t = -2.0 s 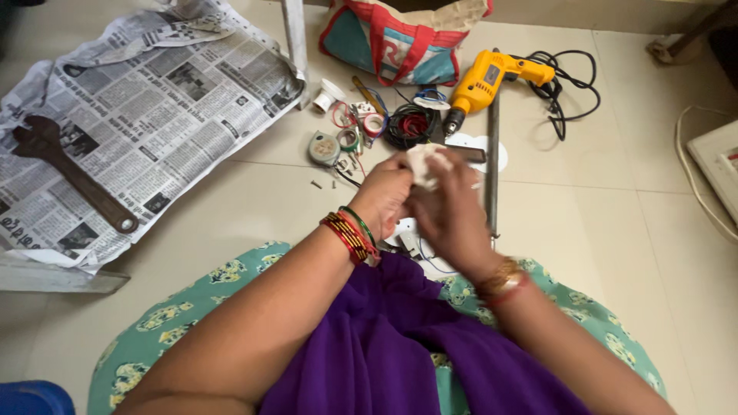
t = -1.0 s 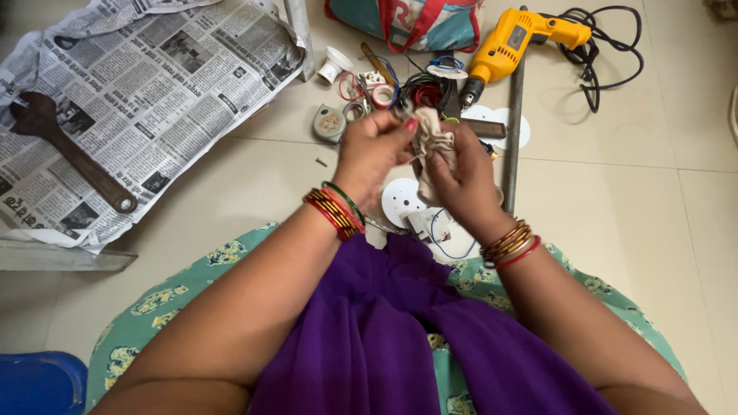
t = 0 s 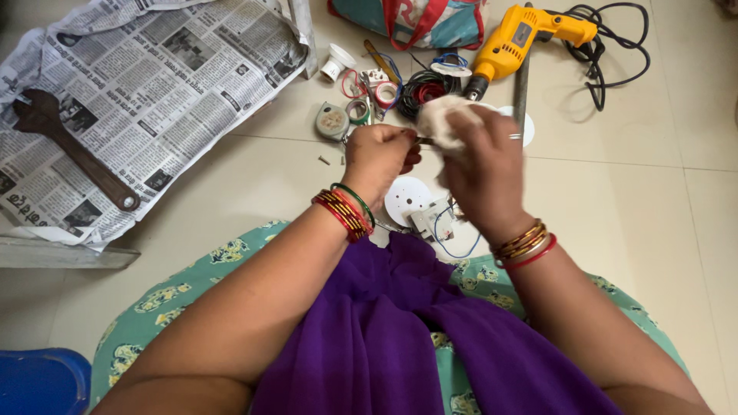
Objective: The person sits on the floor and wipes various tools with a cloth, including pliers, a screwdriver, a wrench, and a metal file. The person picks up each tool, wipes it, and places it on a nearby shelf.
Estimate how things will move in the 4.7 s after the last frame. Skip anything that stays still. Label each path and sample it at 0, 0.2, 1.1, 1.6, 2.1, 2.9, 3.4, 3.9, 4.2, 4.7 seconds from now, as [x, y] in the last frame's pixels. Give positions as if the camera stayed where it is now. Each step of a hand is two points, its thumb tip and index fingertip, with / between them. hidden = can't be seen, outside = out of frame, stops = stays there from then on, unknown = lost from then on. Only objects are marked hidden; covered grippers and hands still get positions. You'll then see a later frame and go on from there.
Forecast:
beige wiping cloth: [445, 122] [443, 130] [530, 107] [606, 102] [518, 114] [456, 146] [439, 157] [422, 193] stops
small steel spanner: [423, 141] [413, 133] [393, 141] [408, 148] [422, 154] [416, 121] [389, 115] [408, 113] [424, 120] [438, 83]
left hand: [411, 131]/[417, 139] [401, 124]/[412, 126] [387, 121]/[386, 119] [374, 139]/[374, 138] [402, 131]/[405, 134] [404, 99]/[408, 96] [382, 85]/[383, 97] [413, 102]/[407, 110] [416, 93]/[409, 116] [340, 39]/[283, 18]
right hand: [448, 157]/[447, 125] [454, 159]/[443, 136] [521, 101]/[543, 93] [605, 89]/[647, 83] [498, 117]/[523, 92] [434, 150]/[448, 129] [425, 164]/[439, 134] [427, 154]/[427, 143] [444, 153]/[444, 139] [462, 133]/[462, 119]

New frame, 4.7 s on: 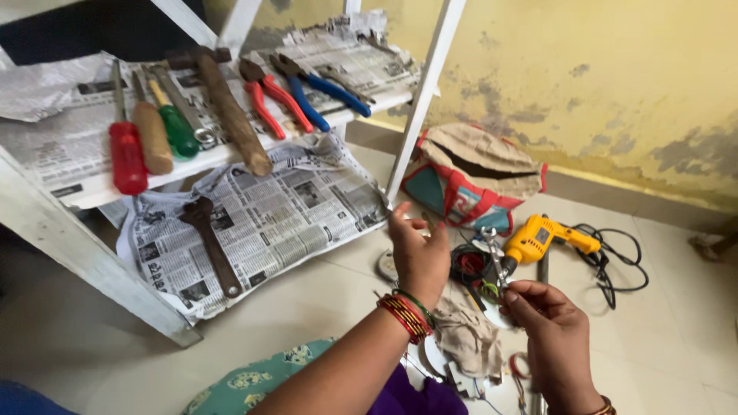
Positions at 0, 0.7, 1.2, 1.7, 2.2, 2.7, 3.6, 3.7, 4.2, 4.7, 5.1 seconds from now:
beige wiping cloth: [467, 334] [467, 334] [467, 334] [467, 334] [467, 334] [467, 334] [467, 334] [460, 325] [480, 338] [449, 310] [441, 290]
small steel spanner: [497, 259] [406, 108] [384, 91] [389, 91] [376, 89] [369, 84] hidden hidden hidden hidden hidden
left hand: [441, 221]/[409, 203] [425, 172]/[414, 146] [429, 185]/[418, 163] [427, 188]/[425, 175] [428, 191]/[430, 183] [428, 192]/[427, 186] [463, 245]/[456, 236] [465, 252]/[457, 242] [449, 246]/[442, 241] stops
right hand: [513, 296]/[512, 287] [432, 134]/[434, 127] [404, 113]/[399, 95] [398, 118]/[383, 93] [398, 125]/[390, 81] [396, 125]/[380, 91] [480, 311]/[473, 277] [477, 340]/[464, 308] [477, 333]/[475, 319] [441, 298]/[435, 267] [433, 303]/[440, 285]

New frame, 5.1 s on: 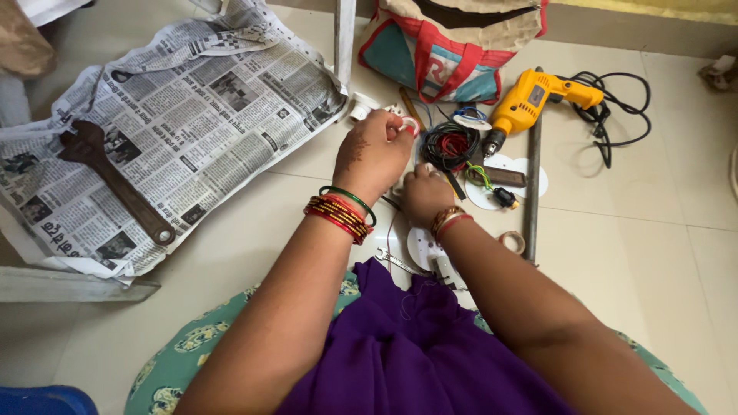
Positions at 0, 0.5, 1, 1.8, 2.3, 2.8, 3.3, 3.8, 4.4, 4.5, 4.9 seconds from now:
beige wiping cloth: [413, 184] [406, 204] [404, 199] [528, 228] [587, 174] [545, 188] [536, 192] [560, 207] [623, 183] [595, 185] [556, 200]
steel open-ended spanner: hidden hidden [411, 173] [446, 189] [440, 191] [466, 201] [477, 234] [475, 237] [437, 219] [440, 211] [451, 186]
left hand: [409, 130]/[399, 130] [410, 130]/[398, 127] [411, 135]/[401, 130] [440, 179]/[443, 176] [424, 194]/[432, 180] [447, 196]/[464, 188] [475, 218]/[479, 218] [474, 216]/[481, 187] [433, 198]/[422, 167] [433, 191]/[420, 164] [427, 186]/[426, 183]
right hand: [406, 200]/[411, 178] [372, 174]/[372, 142] [404, 208]/[408, 185] [535, 209]/[530, 192] [595, 185]/[605, 154] [530, 197]/[543, 179] [558, 193]/[542, 172] [597, 183]/[557, 167] [663, 171]/[637, 155] [624, 184]/[616, 158] [560, 205]/[568, 171]

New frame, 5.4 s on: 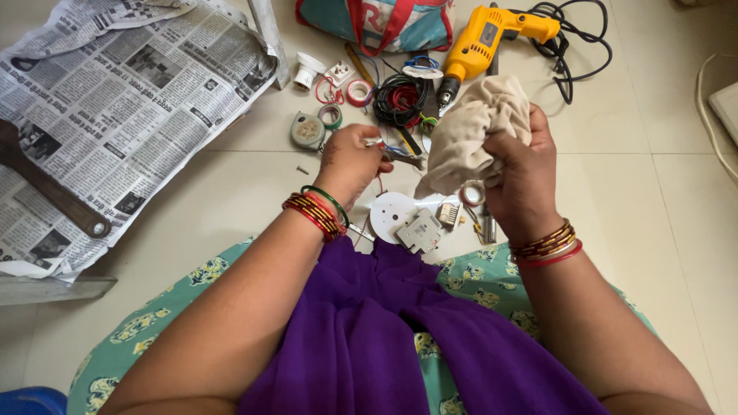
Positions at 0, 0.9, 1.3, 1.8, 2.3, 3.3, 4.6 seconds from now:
beige wiping cloth: [474, 135] [417, 161] [455, 139] [441, 150] [425, 152] [428, 160] [424, 175]
left hand: [382, 144]/[383, 132] [398, 155]/[415, 147] [389, 145]/[402, 139] [403, 151]/[403, 154] [406, 159]/[415, 162] [407, 155]/[409, 157] [406, 138]/[408, 142]
right hand: [487, 142]/[502, 101] [418, 189]/[426, 156] [446, 170]/[458, 134] [437, 171]/[451, 138] [414, 181]/[436, 149] [415, 170]/[436, 146] [415, 186]/[427, 155]

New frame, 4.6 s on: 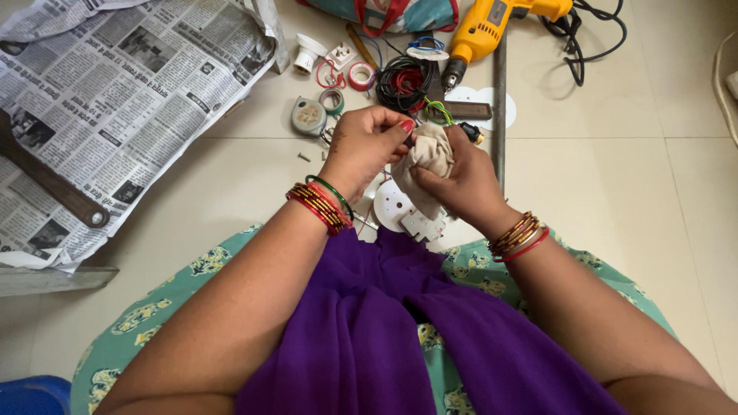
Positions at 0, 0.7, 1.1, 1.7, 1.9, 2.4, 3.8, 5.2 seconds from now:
beige wiping cloth: [427, 161] [441, 137] [449, 126] [448, 129] [442, 131] [435, 138] [457, 130] [437, 147]
left hand: [408, 124]/[410, 128] [410, 127]/[412, 146] [410, 139]/[414, 143] [407, 139]/[413, 142] [405, 139]/[410, 140] [398, 137]/[406, 138] [391, 129]/[397, 131] [421, 132]/[420, 126]
right hand: [418, 173]/[430, 141] [424, 158]/[447, 135] [440, 154]/[460, 115] [436, 155]/[455, 121] [432, 161]/[450, 133] [419, 167]/[442, 137] [439, 149]/[463, 121] [422, 165]/[428, 139]

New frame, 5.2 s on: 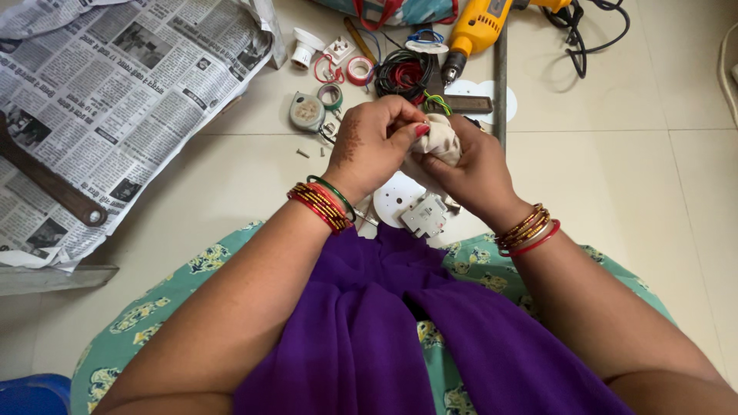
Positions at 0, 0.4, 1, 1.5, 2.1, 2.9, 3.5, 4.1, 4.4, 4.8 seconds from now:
beige wiping cloth: [437, 141] [438, 143] [439, 141] [448, 136] [440, 151] [430, 168] [433, 166] [434, 170] [428, 177] [413, 200]
steel open-ended spanner: hidden [419, 109] hidden hidden hidden hidden [415, 148] [423, 147] [420, 149] hidden
left hand: [420, 125]/[419, 119] [422, 126]/[417, 124] [416, 132]/[424, 127] [416, 150]/[423, 146] [418, 145]/[413, 146] [409, 153]/[403, 153] [411, 146]/[408, 143] [414, 156]/[413, 147] [410, 158]/[408, 151] [415, 160]/[421, 155]
right hand: [421, 159]/[427, 133] [421, 158]/[427, 128] [427, 146]/[429, 116] [448, 129]/[445, 112] [442, 130]/[435, 124] [423, 145]/[418, 140] [431, 151]/[424, 141] [436, 151]/[429, 139] [432, 153]/[422, 153] [412, 164]/[404, 162]

